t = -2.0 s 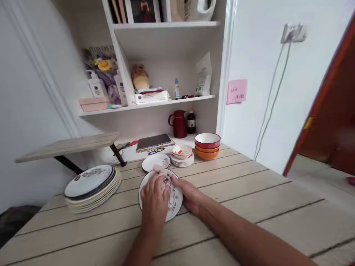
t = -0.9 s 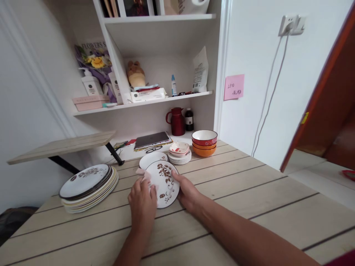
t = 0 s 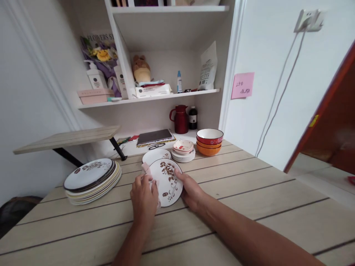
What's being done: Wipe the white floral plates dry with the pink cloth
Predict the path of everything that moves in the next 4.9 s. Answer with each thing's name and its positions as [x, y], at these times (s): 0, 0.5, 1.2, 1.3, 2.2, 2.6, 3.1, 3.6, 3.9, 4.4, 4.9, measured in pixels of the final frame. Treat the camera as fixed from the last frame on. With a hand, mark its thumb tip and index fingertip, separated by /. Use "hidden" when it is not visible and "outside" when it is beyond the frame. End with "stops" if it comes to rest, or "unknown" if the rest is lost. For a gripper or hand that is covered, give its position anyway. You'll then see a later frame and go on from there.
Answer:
white floral plate: [165, 183] [169, 177] [162, 189] [161, 191] [166, 181] [164, 183] [165, 183] [165, 182] [161, 192] [164, 185] [167, 179]
pink cloth: [149, 176] [156, 177] [171, 186] [166, 178] [165, 177] [166, 176] [167, 184] [154, 179] [160, 174] [172, 181] [156, 180]
left hand: [153, 181]/[153, 179] [157, 192]/[156, 167] [173, 189]/[180, 185] [168, 186]/[175, 179] [167, 187]/[169, 183] [168, 187]/[172, 184] [171, 196]/[183, 189] [152, 188]/[159, 187] [157, 185]/[166, 180] [179, 194]/[184, 183] [168, 187]/[161, 173]
right hand: [173, 169]/[167, 172] [178, 169]/[172, 169] [172, 169]/[164, 176] [171, 170]/[162, 177] [177, 166]/[167, 170] [176, 167]/[167, 171] [178, 165]/[166, 172] [176, 166]/[166, 170] [172, 169]/[161, 175] [176, 166]/[166, 174] [178, 166]/[170, 168]

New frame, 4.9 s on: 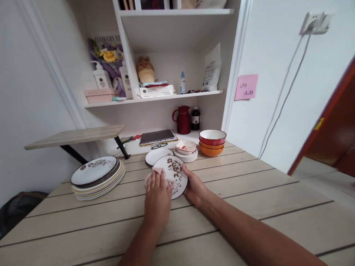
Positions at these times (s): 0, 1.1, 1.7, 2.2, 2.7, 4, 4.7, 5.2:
white floral plate: [170, 177] [165, 184] [165, 190] [164, 192] [166, 186] [172, 185] [171, 185] [176, 189]
pink cloth: [159, 178] [166, 185] [169, 188] [162, 180] [166, 181] [175, 184] [176, 199] [178, 176]
left hand: [171, 185]/[164, 172] [167, 180]/[166, 166] [170, 182]/[168, 167] [165, 178]/[157, 164] [133, 174]/[138, 170] [163, 178]/[170, 174] [164, 178]/[172, 175] [166, 178]/[174, 176]
right hand: [181, 165]/[173, 167] [175, 167]/[166, 169] [175, 169]/[165, 174] [172, 169]/[163, 177] [178, 166]/[168, 172] [181, 172]/[173, 164] [175, 199]/[170, 187] [177, 177]/[177, 169]

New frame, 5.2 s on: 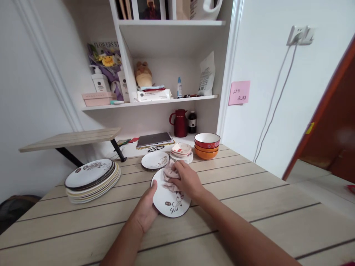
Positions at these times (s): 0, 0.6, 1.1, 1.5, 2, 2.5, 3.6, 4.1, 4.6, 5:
pink cloth: [172, 179] [160, 177] [170, 203] [169, 177] [167, 199] [176, 177] [177, 202] [175, 176] [165, 190] [162, 185]
left hand: [160, 181]/[169, 179] [154, 179]/[168, 176] [149, 178]/[168, 177] [158, 181]/[167, 178] [155, 179]/[169, 178] [155, 179]/[167, 178] [158, 179]/[169, 179] [156, 179]/[166, 179] [153, 179]/[167, 178] [152, 179]/[166, 178]
right hand: [172, 180]/[172, 171] [168, 188]/[157, 178] [179, 207]/[168, 209] [173, 180]/[164, 173] [177, 205]/[163, 203] [184, 181]/[173, 177] [184, 205]/[173, 202] [182, 179]/[173, 172] [174, 191]/[161, 183] [166, 197]/[160, 192]

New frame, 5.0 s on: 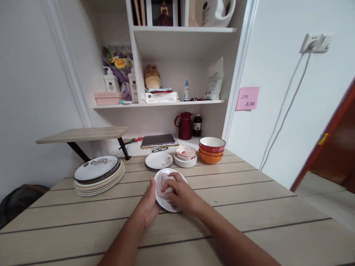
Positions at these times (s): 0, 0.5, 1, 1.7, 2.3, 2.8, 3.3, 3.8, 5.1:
white floral plate: [171, 190] [176, 192] [173, 191] [175, 192] [179, 192] [175, 190] [179, 190] [170, 189] [173, 191]
pink cloth: [165, 185] [170, 174] [182, 208] [167, 193] [175, 173] [177, 198] [179, 171] [177, 196] [162, 197]
left hand: [156, 178]/[169, 178] [163, 180]/[172, 181] [157, 178]/[171, 181] [159, 179]/[173, 180] [168, 181]/[174, 179] [164, 179]/[174, 180] [173, 187]/[175, 183] [163, 181]/[169, 180] [154, 177]/[170, 179]
right hand: [169, 197]/[163, 192] [174, 181]/[168, 171] [185, 214]/[176, 209] [171, 205]/[160, 200] [177, 182]/[172, 175] [183, 205]/[177, 207] [179, 180]/[175, 175] [184, 205]/[179, 204] [164, 204]/[159, 201]

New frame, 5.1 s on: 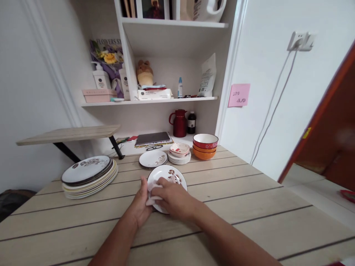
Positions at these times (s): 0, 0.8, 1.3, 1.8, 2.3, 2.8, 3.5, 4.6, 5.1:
pink cloth: [156, 195] [158, 193] [175, 179] [155, 187] [173, 195] [166, 179] [162, 180] [171, 198] [167, 177]
right hand: [158, 202]/[153, 200] [162, 201]/[156, 199] [175, 185]/[172, 178] [162, 195]/[151, 188] [173, 201]/[171, 195] [172, 187]/[164, 178] [169, 190]/[160, 177] [174, 200]/[169, 192] [173, 183]/[164, 172]

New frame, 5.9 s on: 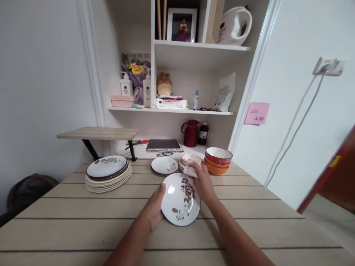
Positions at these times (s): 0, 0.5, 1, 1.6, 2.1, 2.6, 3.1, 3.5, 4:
white floral plate: [180, 199] [182, 201] [166, 184] [157, 179] [161, 183] [175, 193] [176, 194] [180, 197] [179, 198]
pink cloth: [191, 167] [193, 176] [180, 201] [179, 199] [192, 168] [181, 184] [177, 199] [187, 187] [171, 187]
left hand: [166, 184]/[174, 184] [167, 185]/[175, 185] [151, 179]/[159, 177] [146, 179]/[150, 176] [154, 180]/[157, 177] [168, 185]/[172, 182] [168, 184]/[174, 182] stops
right hand: [195, 177]/[189, 166] [186, 184]/[183, 174] [179, 189]/[177, 184] [188, 190]/[186, 188] [200, 177]/[203, 170] [189, 190]/[184, 173] [178, 211]/[171, 201] [190, 194]/[186, 185] [176, 194]/[169, 183]

